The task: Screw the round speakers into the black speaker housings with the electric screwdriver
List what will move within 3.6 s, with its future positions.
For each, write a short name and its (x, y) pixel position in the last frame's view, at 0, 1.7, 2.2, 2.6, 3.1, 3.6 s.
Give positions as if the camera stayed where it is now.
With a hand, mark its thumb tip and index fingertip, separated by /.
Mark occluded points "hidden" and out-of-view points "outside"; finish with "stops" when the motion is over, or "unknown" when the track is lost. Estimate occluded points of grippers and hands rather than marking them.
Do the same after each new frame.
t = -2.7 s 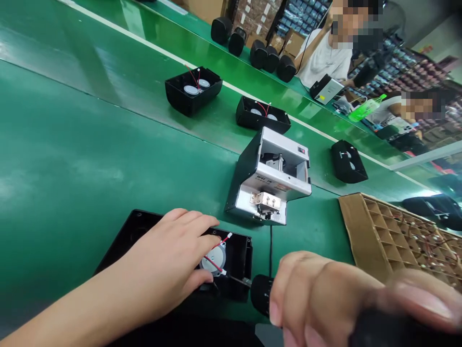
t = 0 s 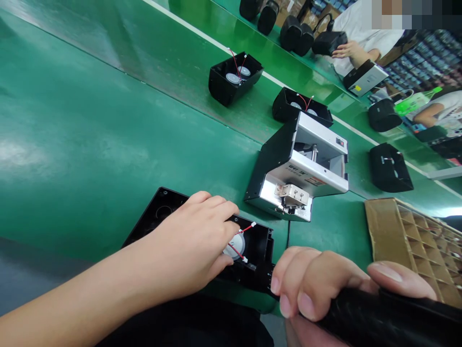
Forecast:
black electric screwdriver: (386, 322) outside hidden hidden hidden hidden
black housing with two round speakers: (207, 239) (204, 241) (197, 237) stops
left hand: (233, 252)/(238, 236) (227, 254)/(234, 237) (217, 244)/(237, 236) (220, 242)/(240, 230) (219, 245)/(239, 230) (221, 250)/(234, 235)
right hand: (366, 274)/(335, 330) (290, 342)/(278, 306) unknown

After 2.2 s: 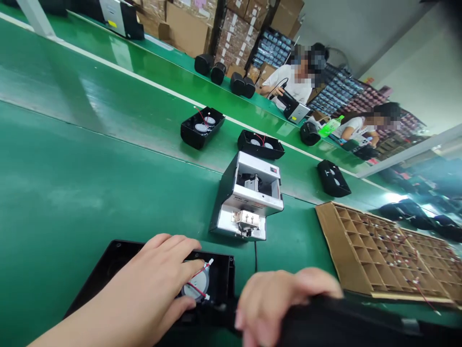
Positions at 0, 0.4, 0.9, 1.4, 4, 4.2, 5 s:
black electric screwdriver: (346, 328) (368, 203) (354, 199) (337, 277) (351, 199) (352, 202) (310, 235)
black housing with two round speakers: (162, 286) (162, 283) (162, 284) (165, 283) hidden (171, 282) (172, 288)
right hand: (326, 308)/(302, 271) (440, 200)/(313, 189) (403, 200)/(299, 175) (385, 254)/(329, 224) (422, 198)/(307, 186) (406, 214)/(302, 189) (410, 212)/(295, 189)

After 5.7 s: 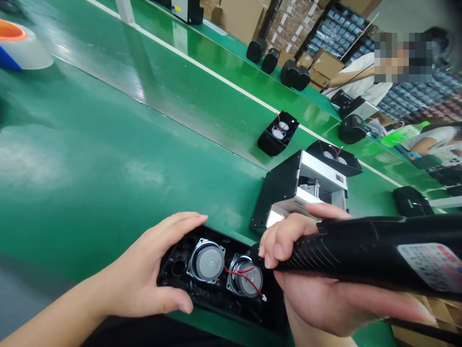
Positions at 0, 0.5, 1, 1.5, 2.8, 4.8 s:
black electric screwdriver: (372, 253) (364, 265) (353, 249) (308, 248) outside hidden
black housing with two round speakers: (220, 273) (221, 274) (221, 273) (217, 267) (216, 265) (224, 286)
left hand: (191, 313)/(203, 219) (193, 314)/(205, 219) (193, 304)/(203, 218) (186, 288)/(197, 218) (187, 281)/(193, 216) (220, 311)/(233, 326)

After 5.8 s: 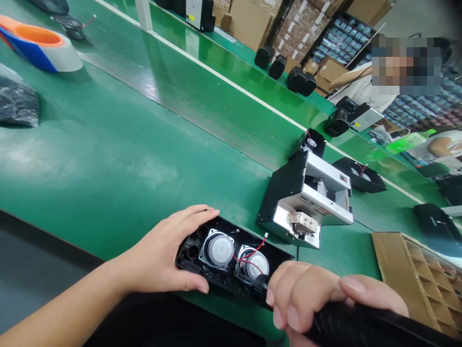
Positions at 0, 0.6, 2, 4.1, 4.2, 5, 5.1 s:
black electric screwdriver: hidden (364, 327) outside hidden hidden (400, 228) (393, 226)
left hand: (206, 294)/(214, 213) (207, 295)/(216, 212) (204, 293)/(213, 213) (201, 254)/(222, 241) (200, 255)/(222, 242) (205, 258)/(224, 245) (205, 258)/(225, 245)

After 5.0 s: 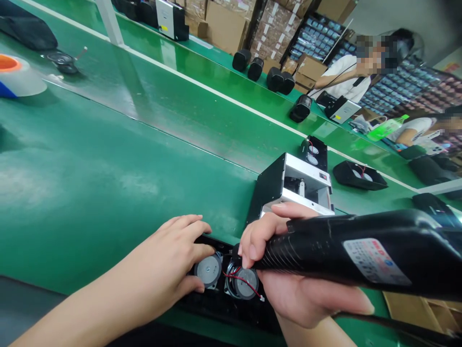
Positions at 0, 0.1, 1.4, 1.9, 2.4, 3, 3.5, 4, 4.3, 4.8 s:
black electric screwdriver: (354, 249) (348, 246) (286, 244) (458, 270) outside outside outside outside outside (411, 245)
black housing with two round speakers: (218, 278) (218, 277) (219, 275) (215, 273) (211, 271) (211, 271) (212, 271) (211, 269) (212, 269) (221, 270)
left hand: (193, 279)/(212, 261) (193, 278)/(213, 261) (197, 275)/(216, 257) (191, 268)/(214, 253) (189, 264)/(206, 247) (189, 264)/(206, 247) (189, 266)/(209, 250) (186, 267)/(207, 250) (186, 269)/(207, 250) (197, 294)/(210, 257)
right hand: (397, 314)/(276, 210) (386, 308)/(272, 208) (285, 321)/(236, 250) unknown

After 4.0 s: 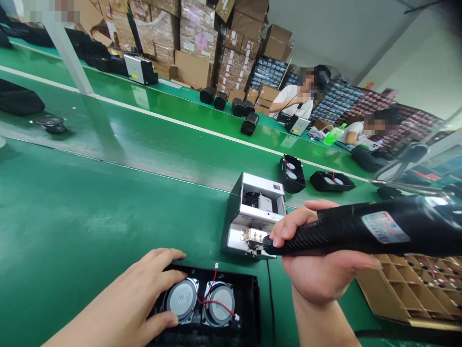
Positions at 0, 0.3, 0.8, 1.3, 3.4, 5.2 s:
black electric screwdriver: (365, 229) (353, 236) (323, 240) hidden outside outside
black housing with two round speakers: (191, 304) (191, 304) (199, 302) (198, 305) (200, 313) (190, 310)
left hand: (163, 309)/(185, 283) (163, 310)/(185, 283) (174, 337)/(187, 291) (171, 323)/(187, 294) (183, 326)/(186, 298) (167, 311)/(187, 280)
right hand: (380, 260)/(306, 205) (368, 278)/(298, 215) (359, 243)/(296, 207) unknown

